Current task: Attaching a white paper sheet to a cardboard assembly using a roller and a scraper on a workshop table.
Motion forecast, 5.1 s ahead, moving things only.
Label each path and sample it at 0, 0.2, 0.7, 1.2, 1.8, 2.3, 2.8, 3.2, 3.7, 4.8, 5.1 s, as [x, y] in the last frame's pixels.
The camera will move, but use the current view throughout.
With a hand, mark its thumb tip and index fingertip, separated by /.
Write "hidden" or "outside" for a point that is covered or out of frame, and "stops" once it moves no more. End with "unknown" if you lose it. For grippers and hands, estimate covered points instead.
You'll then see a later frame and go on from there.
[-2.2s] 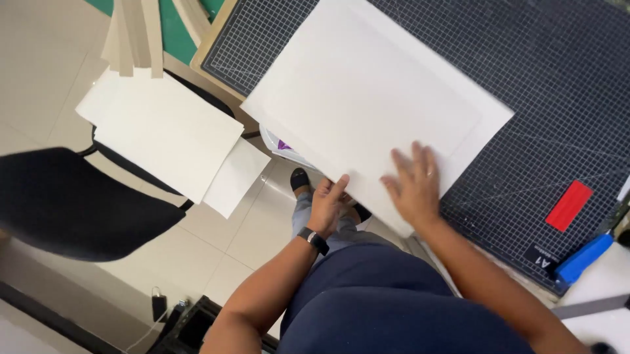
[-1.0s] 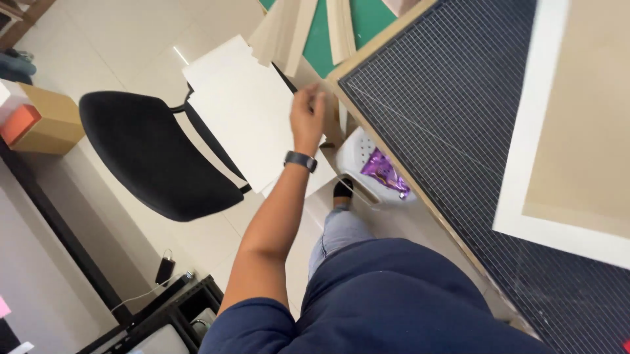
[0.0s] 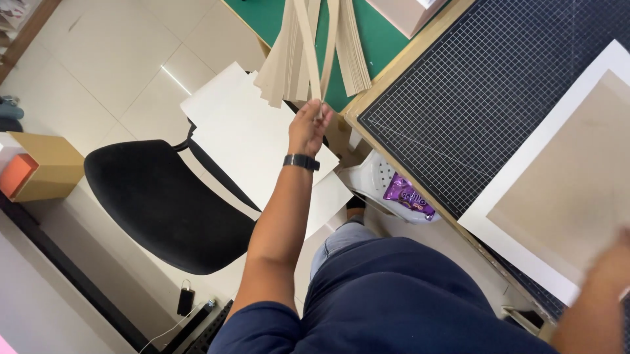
narrow cardboard strip: [307, 44] [373, 73] [593, 179] [629, 201] outside outside [625, 174] [614, 174] [617, 178] [627, 185] [627, 185]
narrow cardboard strip: [330, 44] [375, 73] [585, 187] outside outside [628, 183] [615, 179] [613, 179] [611, 183] [628, 187] [628, 187]
left hand: [318, 104]/[318, 102] [351, 148]/[350, 140] [475, 214]/[469, 204] [536, 229]/[533, 221] [565, 229]/[559, 202] [564, 228]/[568, 202] [560, 214]/[592, 201] [558, 213]/[587, 207] [569, 222]/[588, 208] [567, 220]/[599, 199] [565, 219]/[596, 198]

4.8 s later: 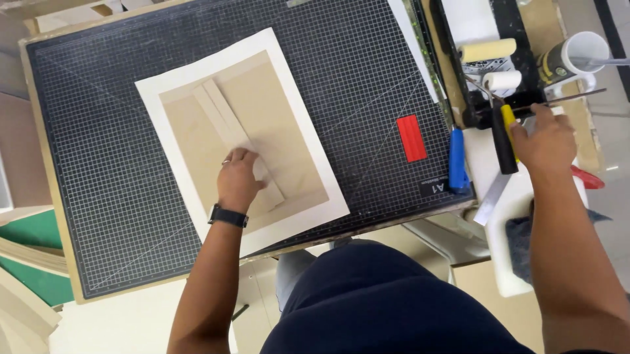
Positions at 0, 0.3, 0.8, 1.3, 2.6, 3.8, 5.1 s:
yellow-handled glue roller: [507, 112] [519, 106] [520, 44] [505, 44] [536, 82] [532, 97] [449, 105]
right hand: [515, 125]/[534, 107] [530, 120]/[529, 102] [525, 54]/[530, 35] [510, 49]/[509, 35] [537, 96]/[538, 81] [533, 108]/[538, 90] [438, 134]/[433, 119]

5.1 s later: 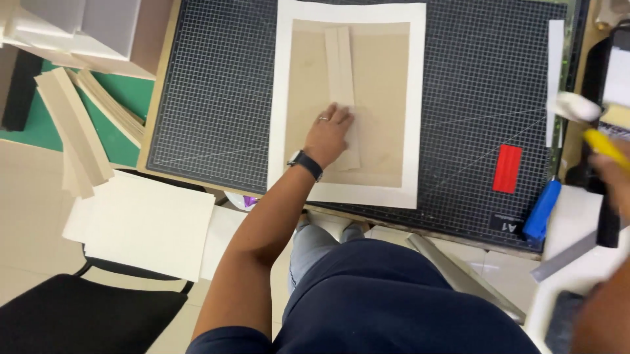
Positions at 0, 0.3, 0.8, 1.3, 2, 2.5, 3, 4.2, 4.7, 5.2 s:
yellow-handled glue roller: [598, 141] [373, 116] [337, 104] [337, 75] [338, 58] [343, 67] [340, 49] [339, 108] [342, 131] [344, 155]
left hand: [344, 146]/[351, 120] [346, 150]/[350, 131] [343, 172]/[348, 146] [345, 175]/[346, 146] [344, 173]/[347, 146] [344, 173]/[347, 146] [343, 173]/[346, 147] [353, 206]/[352, 172] [328, 202]/[329, 178] [320, 198]/[323, 176]
right hand: [569, 165]/[570, 148] [382, 129]/[381, 113] [341, 115]/[344, 104] [342, 86]/[343, 75] [342, 69]/[344, 60] [345, 69]/[349, 62] [345, 60]/[347, 51] [340, 122]/[346, 113] [343, 149]/[348, 137] [345, 172]/[349, 160]

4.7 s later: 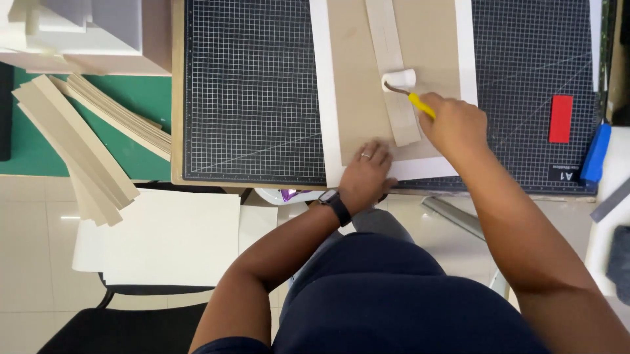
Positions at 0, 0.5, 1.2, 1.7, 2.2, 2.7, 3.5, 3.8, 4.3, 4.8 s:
yellow-handled glue roller: [418, 102] [425, 130] [435, 165] [415, 101] [418, 124] [427, 150] [390, 16] [403, 45] [398, 15] [442, 161]
left hand: [396, 181]/[393, 155] [387, 179]/[387, 154] [387, 175]/[388, 154] [386, 175]/[387, 155] [384, 176]/[387, 155] stops
right hand: [425, 121]/[424, 108] [431, 146]/[429, 133] [442, 171]/[437, 160] [422, 109]/[421, 99] [424, 138]/[424, 126] [434, 164]/[432, 153] [401, 28]/[400, 19] [414, 55]/[412, 43] [410, 33]/[411, 23] [450, 173]/[450, 154]

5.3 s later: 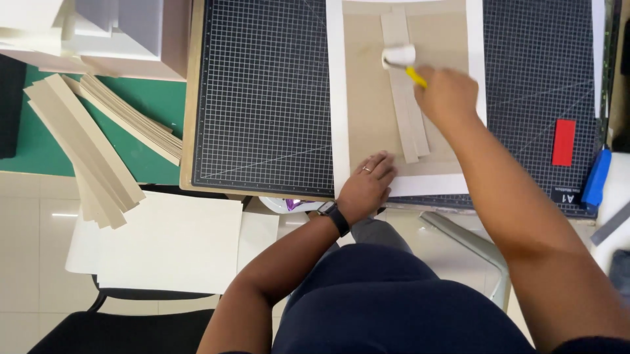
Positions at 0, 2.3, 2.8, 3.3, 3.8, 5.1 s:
narrow cardboard strip: [399, 88] [403, 92] [395, 83] [372, 95] [407, 96] [470, 85]
yellow-handled glue roller: [414, 76] hidden outside hidden hidden hidden
left hand: [389, 187]/[396, 171] [427, 165]/[410, 136] [390, 156]/[358, 130] [364, 173]/[323, 164] [400, 192]/[361, 172] [454, 37]/[468, 18]
right hand: [423, 85]/[420, 77] outside [559, 164]/[565, 143] [424, 169]/[417, 153] [421, 121]/[422, 107] [488, 91]/[495, 64]

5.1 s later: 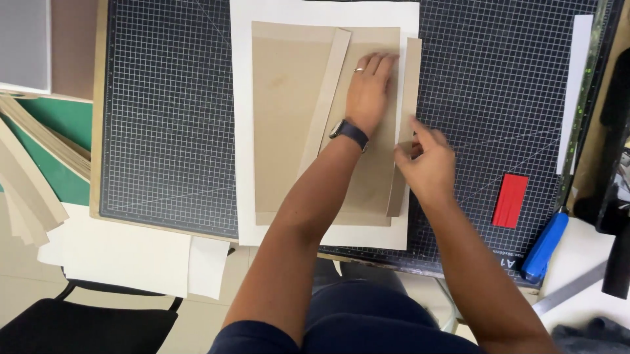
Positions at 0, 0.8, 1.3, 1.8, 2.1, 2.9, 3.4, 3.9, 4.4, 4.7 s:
left hand: [380, 75]/[396, 54] [386, 75]/[402, 54] [388, 75]/[401, 55] [389, 76]/[401, 56] [390, 76]/[401, 57] [403, 105]/[397, 78] [400, 105]/[387, 91] [401, 101]/[407, 71] [408, 126]/[402, 72] [402, 129]/[409, 97]
right hand: [403, 147]/[412, 118] [396, 144]/[407, 116] [396, 145]/[405, 116] [398, 145]/[406, 115] [397, 146]/[406, 116] [396, 174]/[411, 139] [394, 192]/[408, 167] stops

